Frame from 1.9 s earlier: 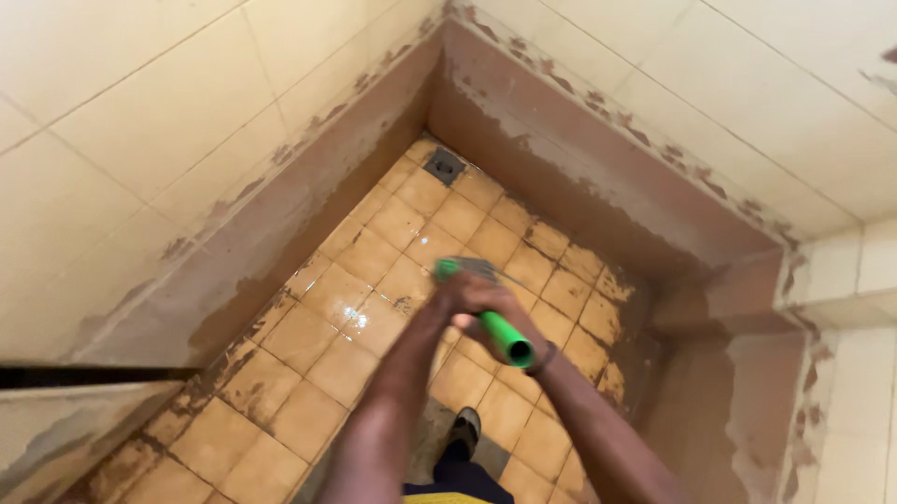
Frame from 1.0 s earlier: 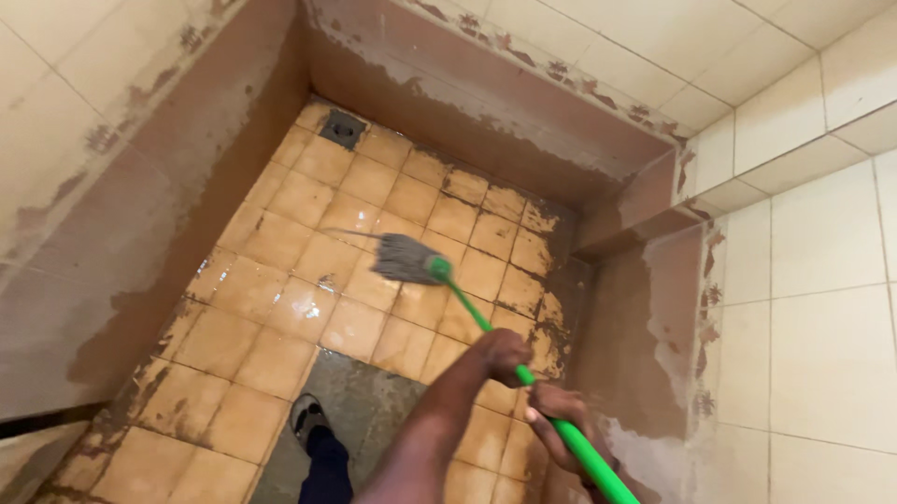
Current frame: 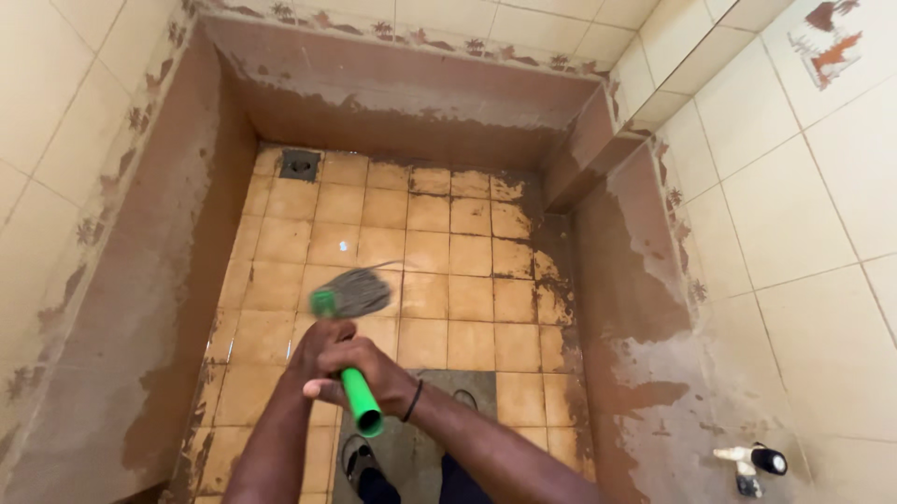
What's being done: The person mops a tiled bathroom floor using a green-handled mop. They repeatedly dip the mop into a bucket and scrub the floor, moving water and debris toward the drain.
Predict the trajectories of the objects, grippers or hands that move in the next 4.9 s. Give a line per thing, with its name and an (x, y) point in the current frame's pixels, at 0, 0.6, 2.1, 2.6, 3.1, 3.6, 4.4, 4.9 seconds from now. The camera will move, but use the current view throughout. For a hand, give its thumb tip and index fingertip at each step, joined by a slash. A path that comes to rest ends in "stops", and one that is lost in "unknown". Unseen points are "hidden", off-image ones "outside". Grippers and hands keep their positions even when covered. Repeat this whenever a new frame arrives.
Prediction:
green-handled string mop: (343, 350) (431, 371) outside outside outside outside outside outside
left hand: (360, 350)/(352, 344) (480, 403)/(467, 395) outside outside outside outside outside outside
right hand: (308, 391)/(348, 380) (504, 441)/(513, 444) outside outside outside outside outside outside

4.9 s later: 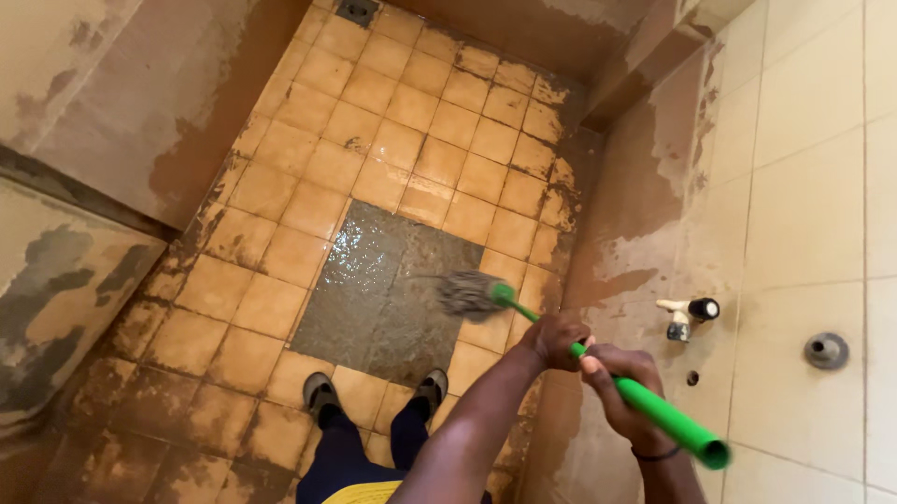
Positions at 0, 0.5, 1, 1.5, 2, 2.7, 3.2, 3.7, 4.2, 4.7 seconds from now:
green-handled string mop: (561, 337) (471, 348) (274, 372) (312, 357) (526, 318) (643, 136) (629, 115) (677, 176) (688, 187) (680, 169)
left hand: (595, 347)/(583, 348) (490, 346)/(483, 347) (302, 345)/(299, 342) (374, 342)/(361, 347) (568, 330)/(554, 327) (633, 172)/(630, 157) (654, 136)/(646, 126) (726, 197)/(715, 185) (716, 213)/(710, 198) (716, 189)/(695, 179)
right hand: (589, 360)/(595, 381) (413, 365)/(430, 361) (185, 419)/(231, 405) (411, 350)/(398, 358) (627, 316)/(607, 339) (696, 39)/(665, 84) (622, 121)/(672, 83) (699, 248)/(708, 240) (707, 240)/(709, 241) (682, 239)/(697, 244)

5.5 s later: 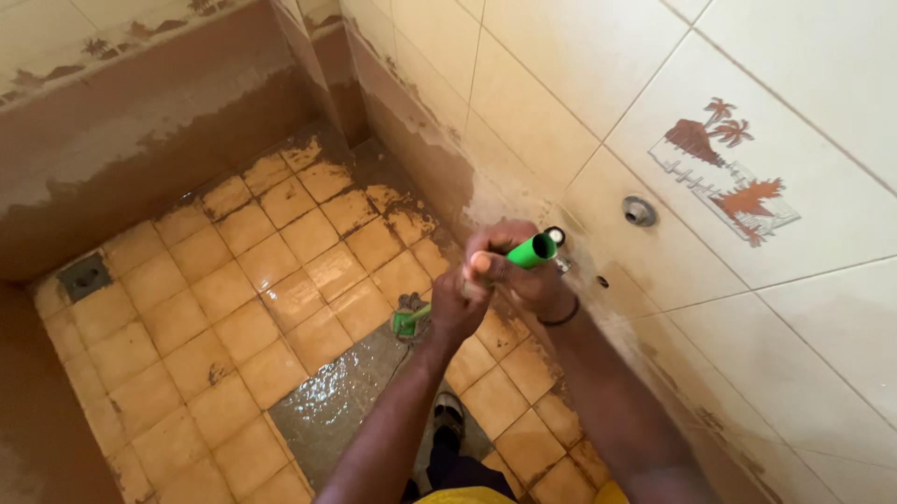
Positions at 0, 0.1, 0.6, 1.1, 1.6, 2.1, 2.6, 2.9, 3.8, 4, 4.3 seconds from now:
green-handled string mop: (462, 291) (473, 295) (516, 327) (239, 315) (52, 396) outside outside (2, 304) (78, 261) (81, 267) (92, 264)
left hand: (492, 280)/(482, 274) (505, 286)/(497, 284) (562, 311)/(538, 312) (283, 302)/(304, 291) (155, 343)/(136, 345) outside (90, 290)/(83, 306) (94, 254)/(123, 277) (137, 226)/(128, 236) (137, 234)/(113, 237) (147, 227)/(151, 243)
right hand: (486, 265)/(471, 261) (496, 263)/(492, 271) (494, 237)/(512, 278) (107, 355)/(178, 351) outside outside outside outside outside outside outside

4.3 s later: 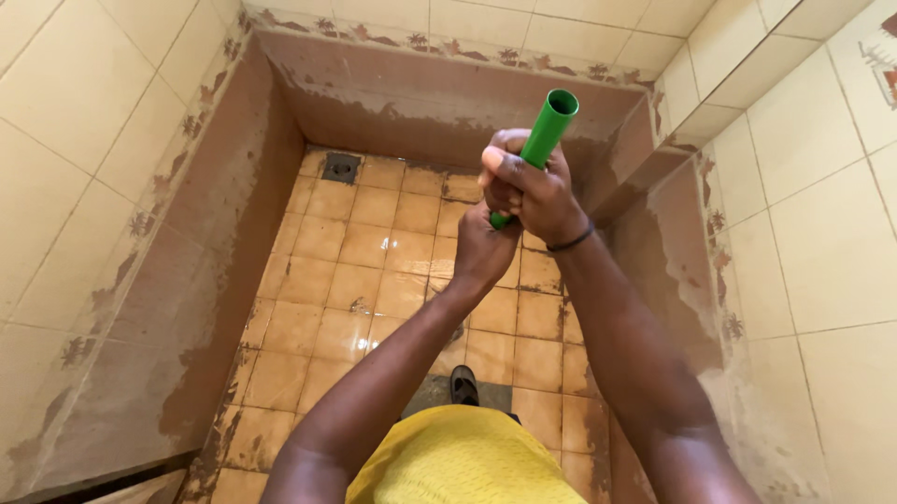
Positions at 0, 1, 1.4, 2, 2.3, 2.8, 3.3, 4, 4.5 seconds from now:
green-handled string mop: (499, 218) (407, 183) (425, 201) (441, 226) (451, 207) (409, 204) (398, 203) (385, 201) (398, 237)
left hand: (525, 208)/(513, 218) (431, 169)/(424, 192) (451, 193)/(442, 201) (473, 206)/(460, 204) (480, 209)/(466, 214) (440, 207)/(432, 187) (437, 219)/(440, 203) (421, 209)/(424, 196) (432, 230)/(418, 215)
right hand: (493, 156)/(493, 185) (359, 95)/(378, 131) (419, 90)/(420, 107) (439, 131)/(440, 159) (442, 151)/(439, 166) (381, 175)/(383, 192) (393, 161)/(396, 178) (377, 171)/(381, 178) (371, 204)/(378, 221)

